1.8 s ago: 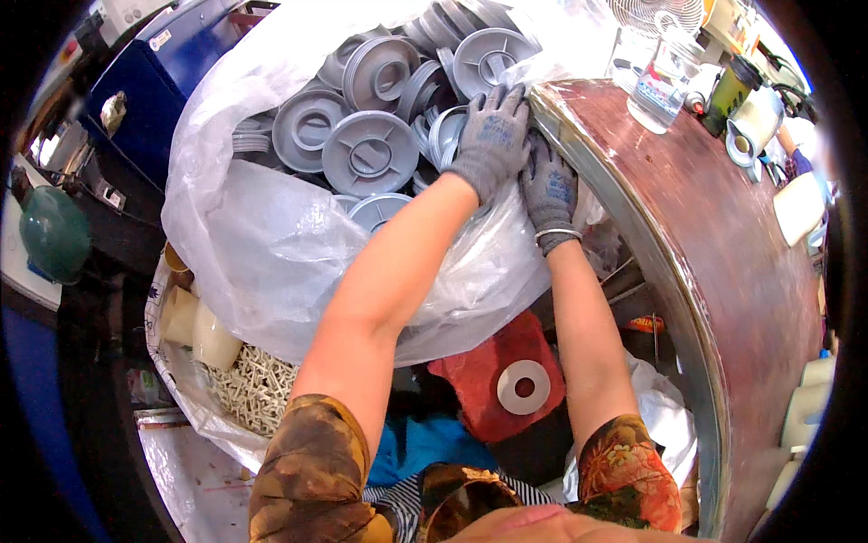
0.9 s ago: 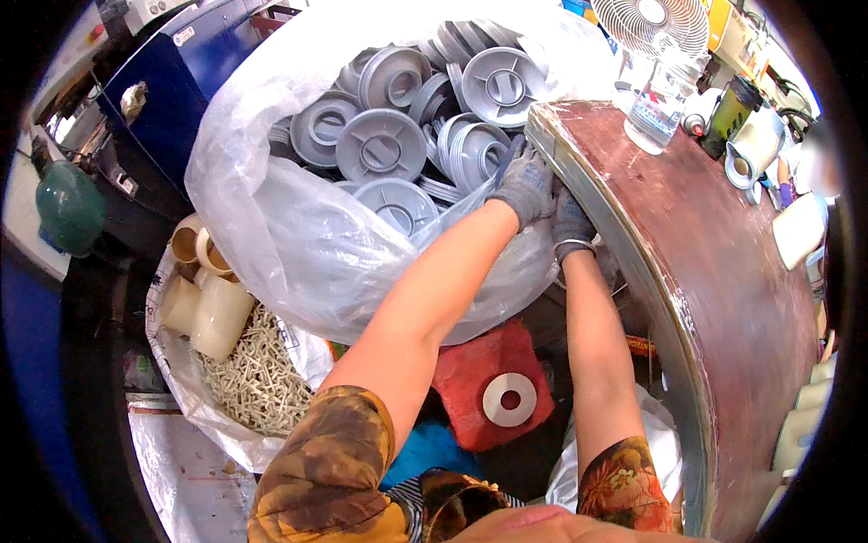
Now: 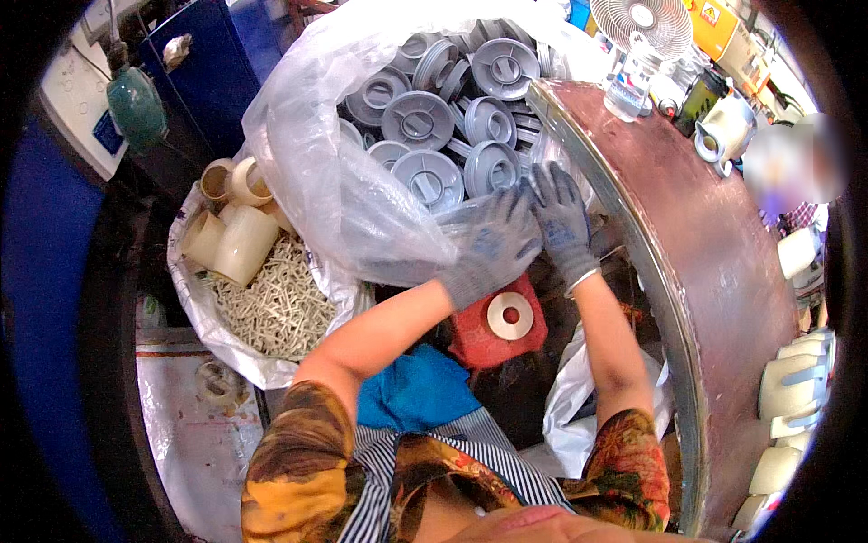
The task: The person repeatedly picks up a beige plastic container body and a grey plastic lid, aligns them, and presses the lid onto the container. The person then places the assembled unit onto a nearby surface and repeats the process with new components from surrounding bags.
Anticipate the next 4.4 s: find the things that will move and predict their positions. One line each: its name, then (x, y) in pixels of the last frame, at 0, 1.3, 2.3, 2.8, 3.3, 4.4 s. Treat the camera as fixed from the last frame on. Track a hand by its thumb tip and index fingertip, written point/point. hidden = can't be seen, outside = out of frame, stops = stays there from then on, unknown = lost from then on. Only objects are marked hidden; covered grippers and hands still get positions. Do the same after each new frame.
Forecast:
beige plastic jug body: (221, 384) (221, 384) (229, 396) (379, 423) (363, 424) (356, 450)
large clear plastic bag of grey lids: (414, 143) (414, 176) (390, 245) stops
small beige plastic sprue: hidden (222, 394) (215, 387) (365, 385) hidden hidden
left hand: (536, 245)/(522, 190) (399, 315)/(407, 290) (246, 416)/(198, 361) (387, 433)/(387, 405) (316, 399)/(312, 376) (318, 446)/(317, 362)
right hand: (545, 208)/(537, 179) (491, 291)/(489, 281) (417, 430)/(412, 387) (384, 451)/(407, 383) (354, 449)/(380, 386) outside

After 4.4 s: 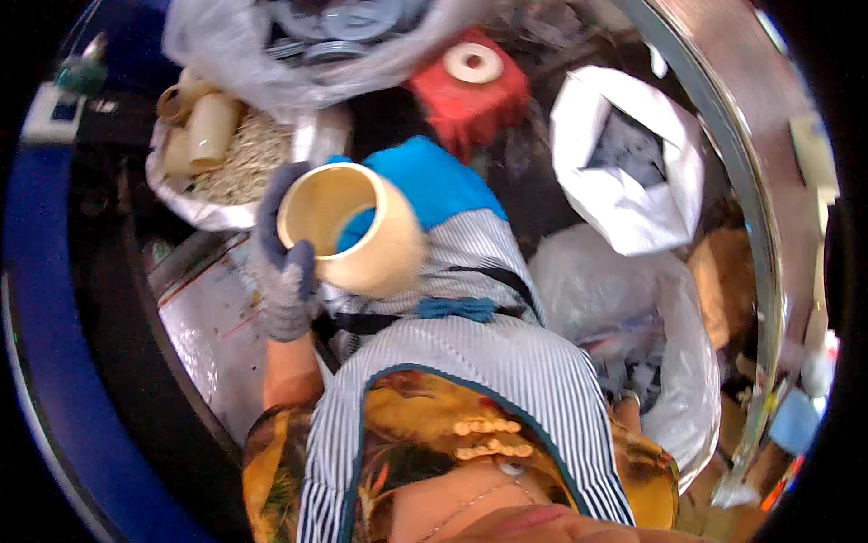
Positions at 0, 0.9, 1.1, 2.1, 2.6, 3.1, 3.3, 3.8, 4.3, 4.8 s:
beige plastic jug body: (353, 231) (340, 200) (358, 203) (359, 205) (368, 205) (321, 132) (400, 44) (434, 62) (410, 64) (289, 136)
grey jug top with spout and handle: hidden (353, 91) (349, 106) (351, 119) (356, 129) (297, 75) outside (420, 18) (412, 16) (238, 178)
white-topped ring block: (472, 62) (472, 62) (472, 62) (472, 62) (472, 62) (475, 51) (532, 72) outside (517, 54) (444, 51)
left hand: (302, 242)/(285, 171) (342, 167)/(327, 129) (331, 141)/(350, 127) (312, 104)/(355, 105) (349, 142)/(369, 118) (305, 111)/(308, 71) (430, 50)/outside (459, 60)/outside (441, 25)/(423, 8) (243, 189)/(236, 173)
right hand: (643, 371)/(659, 360) (428, 62)/(427, 77) (415, 85)/(415, 111) (420, 91)/(420, 92) (430, 123)/(430, 109) (465, 65)/(480, 38) (524, 71)/(538, 52) outside (518, 59)/(526, 39) outside

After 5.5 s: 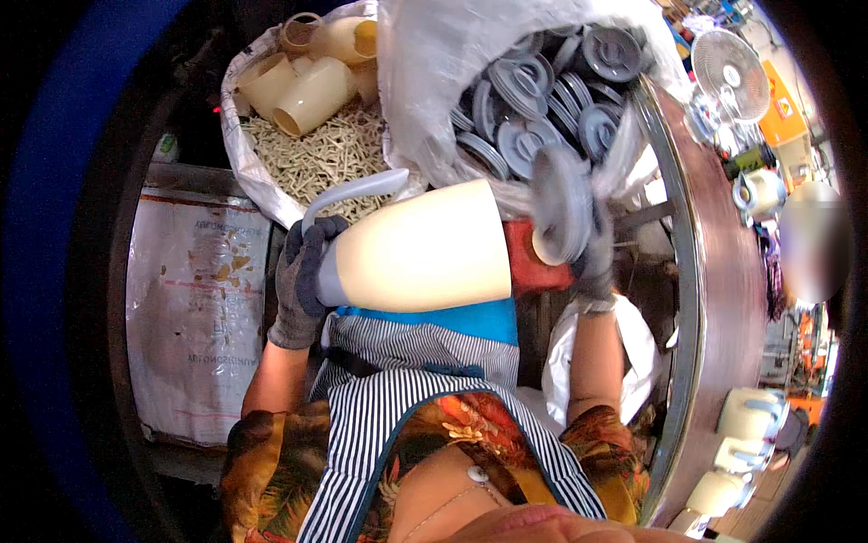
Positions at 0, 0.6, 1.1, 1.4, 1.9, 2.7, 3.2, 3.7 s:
beige plastic jug body: (420, 250) (496, 362) (496, 367) (506, 377) (516, 357) (655, 416) (800, 383) (800, 383)
grey jug top with spout and handle: (330, 265) (363, 303) (353, 300) (366, 299) (375, 290) (686, 314) (805, 345) (805, 345)
round grey plastic lid: (560, 204) (574, 366) (578, 378) (577, 391) (587, 374) hidden hidden hidden
left hand: (337, 247)/(337, 226) (363, 240)/(391, 250) (368, 229)/(392, 244) (394, 239)/(409, 251) (405, 231)/(421, 238) (591, 383)/(664, 297) (462, 257)/(465, 234) (446, 256)/(447, 230)
right hand: (570, 208)/(571, 175) (542, 363)/(565, 317) (533, 400)/(553, 342) (529, 416)/(544, 372) (535, 391)/(555, 350) (639, 388)/(665, 361) (732, 325)/(748, 331) (453, 258)/(468, 229)

